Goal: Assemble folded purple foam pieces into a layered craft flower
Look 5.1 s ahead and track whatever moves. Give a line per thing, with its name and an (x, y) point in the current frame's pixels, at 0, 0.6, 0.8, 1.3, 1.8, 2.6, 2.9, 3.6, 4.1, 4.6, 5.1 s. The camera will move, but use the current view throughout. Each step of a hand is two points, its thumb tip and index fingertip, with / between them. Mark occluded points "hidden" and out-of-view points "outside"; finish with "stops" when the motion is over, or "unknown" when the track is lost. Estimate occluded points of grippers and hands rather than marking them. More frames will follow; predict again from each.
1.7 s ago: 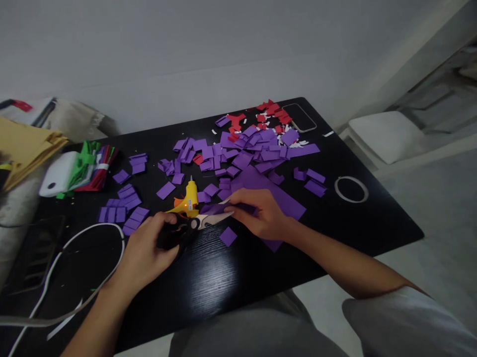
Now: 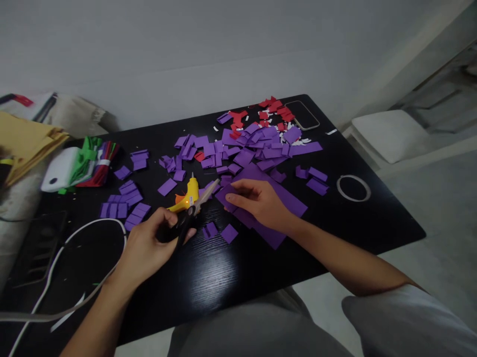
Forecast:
black-handled scissors: (192, 210) (192, 205) (191, 204) (196, 207) (195, 206) (189, 204) (190, 206) (194, 207) (186, 211) (196, 219) (197, 221)
folded purple foam piece: (227, 196) (227, 198) (223, 197) (224, 199) (223, 196) (229, 195) (231, 187) (227, 194) (227, 191) (223, 192) (220, 204)
left hand: (191, 229)/(173, 228) (192, 226)/(176, 226) (193, 226)/(178, 226) (196, 228)/(182, 228) (196, 227)/(181, 226) (195, 224)/(182, 226) (195, 226)/(180, 228) (196, 228)/(180, 228) (189, 236)/(170, 228) (190, 236)/(175, 227) (184, 235)/(177, 226)
right hand: (224, 198)/(223, 196) (241, 210)/(224, 188) (228, 214)/(220, 191) (221, 207)/(228, 200) (225, 206)/(222, 195) (225, 195)/(230, 197) (229, 188)/(232, 189) (226, 202)/(236, 197) (228, 199)/(236, 180) (225, 205)/(236, 189) (223, 210)/(232, 192)

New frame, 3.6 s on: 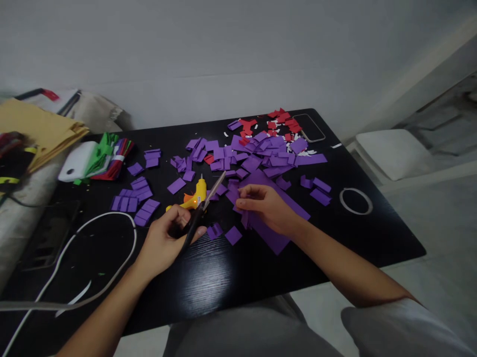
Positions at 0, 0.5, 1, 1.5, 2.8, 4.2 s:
black-handled scissors: (203, 206) (195, 209) (203, 218) (203, 220) (224, 240) (229, 242)
folded purple foam piece: (236, 196) (236, 194) (232, 194) (228, 205) (240, 191) (223, 209)
left hand: (203, 226)/(188, 225) (196, 234)/(179, 225) (196, 234)/(182, 224) (190, 233)/(184, 224) (202, 246)/(200, 243) (217, 216)/(217, 208)
right hand: (235, 204)/(244, 200) (236, 201)/(244, 184) (233, 207)/(244, 192) (232, 211)/(241, 195) (241, 192)/(242, 182) (225, 218)/(232, 200)

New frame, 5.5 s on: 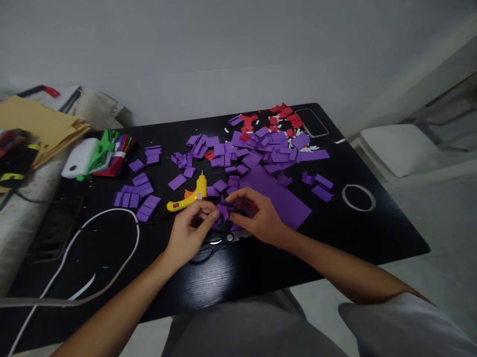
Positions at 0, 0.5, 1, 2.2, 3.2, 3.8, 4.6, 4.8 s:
black-handled scissors: (230, 237) (230, 237) (230, 237) (230, 237) (229, 237) (191, 213) (209, 214) (208, 211)
folded purple foam piece: (224, 210) (226, 211) (225, 211) (224, 219) (233, 193) (242, 184) (245, 187) (244, 187)
left hand: (218, 212)/(217, 213) (218, 215)/(218, 218) (224, 219)/(222, 215) (211, 218)/(220, 219) (205, 248)/(204, 246) (187, 239)/(176, 225) (188, 232)/(188, 217) (188, 229)/(186, 216)
right hand: (226, 218)/(228, 203) (223, 222)/(228, 204) (223, 215)/(230, 204) (226, 208)/(220, 221) (234, 195)/(234, 192) (245, 184)/(244, 181) (243, 191)/(244, 188) (244, 192)/(244, 188)

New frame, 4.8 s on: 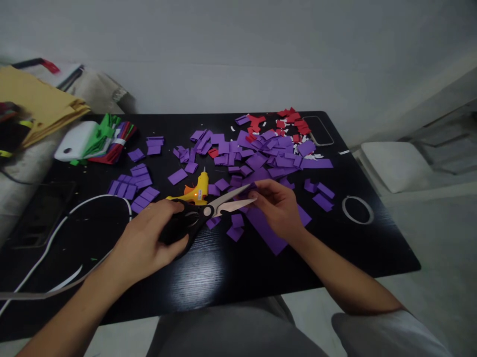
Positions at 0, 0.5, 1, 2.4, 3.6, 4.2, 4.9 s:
black-handled scissors: (208, 210) (211, 208) (210, 208) (211, 207) (204, 199) (200, 194) (208, 203)
left hand: (186, 227)/(185, 213) (187, 226)/(187, 214) (186, 225)/(185, 214) (190, 224)/(187, 217) (201, 223)/(182, 228) (198, 220)/(185, 219) (204, 226)/(192, 220)

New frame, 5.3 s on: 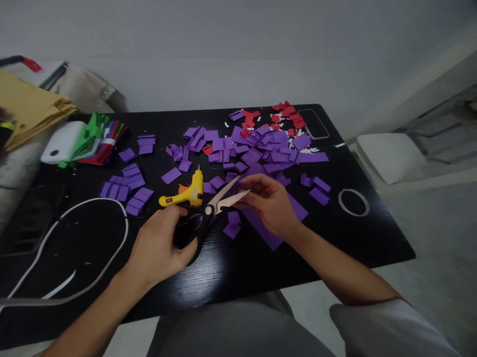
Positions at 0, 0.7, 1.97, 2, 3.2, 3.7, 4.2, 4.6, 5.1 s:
black-handled scissors: (209, 210) (211, 210) (210, 209) (210, 209) (210, 208) (210, 208) (210, 208) (194, 201) (213, 237)
left hand: (193, 231)/(187, 219) (192, 231)/(188, 219) (191, 227)/(186, 218) (191, 228)/(186, 218) (191, 228)/(188, 219) (192, 228)/(188, 221) (193, 227)/(188, 224) (190, 220)/(176, 225) (188, 244)/(192, 238)
right hand: (238, 193)/(242, 183) (238, 192)/(243, 184) (239, 191)/(244, 184) (239, 190)/(245, 184) (239, 191)/(244, 184) (238, 190)/(243, 184) (238, 191)/(243, 185) (242, 188)/(246, 180) (252, 180)/(248, 177)

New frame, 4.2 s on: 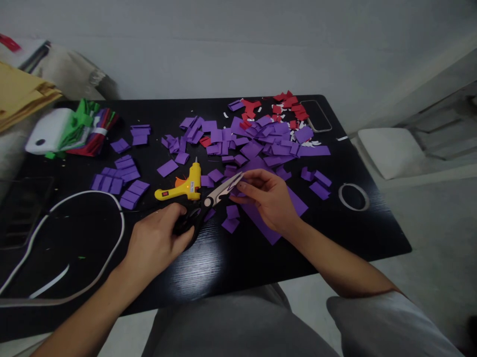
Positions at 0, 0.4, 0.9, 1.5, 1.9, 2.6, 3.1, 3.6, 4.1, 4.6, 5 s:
black-handled scissors: (208, 202) (191, 194) (212, 231) (219, 234) stops
folded purple foam piece: (238, 183) (238, 180) (242, 178) (219, 204) (212, 210) (215, 207) (214, 212) hidden hidden hidden hidden
left hand: (190, 221)/(185, 218) (187, 214)/(172, 219) (186, 238)/(189, 232) (213, 204)/(224, 190) (214, 211)/(210, 213) (216, 210)/(208, 197) (213, 212)/(211, 198) (159, 184)/(158, 192) (142, 182)/(144, 182) (174, 200)/(181, 180) (172, 193)/(174, 178)
right hand: (238, 184)/(243, 178) (242, 181)/(246, 173) (252, 173)/(249, 170) (224, 206)/(225, 190) (220, 202)/(219, 199) (216, 212)/(219, 202) (216, 211)/(218, 207) (227, 204)/(223, 205) (225, 204)/(223, 206) (234, 188)/(228, 188) (253, 178)/(242, 172)

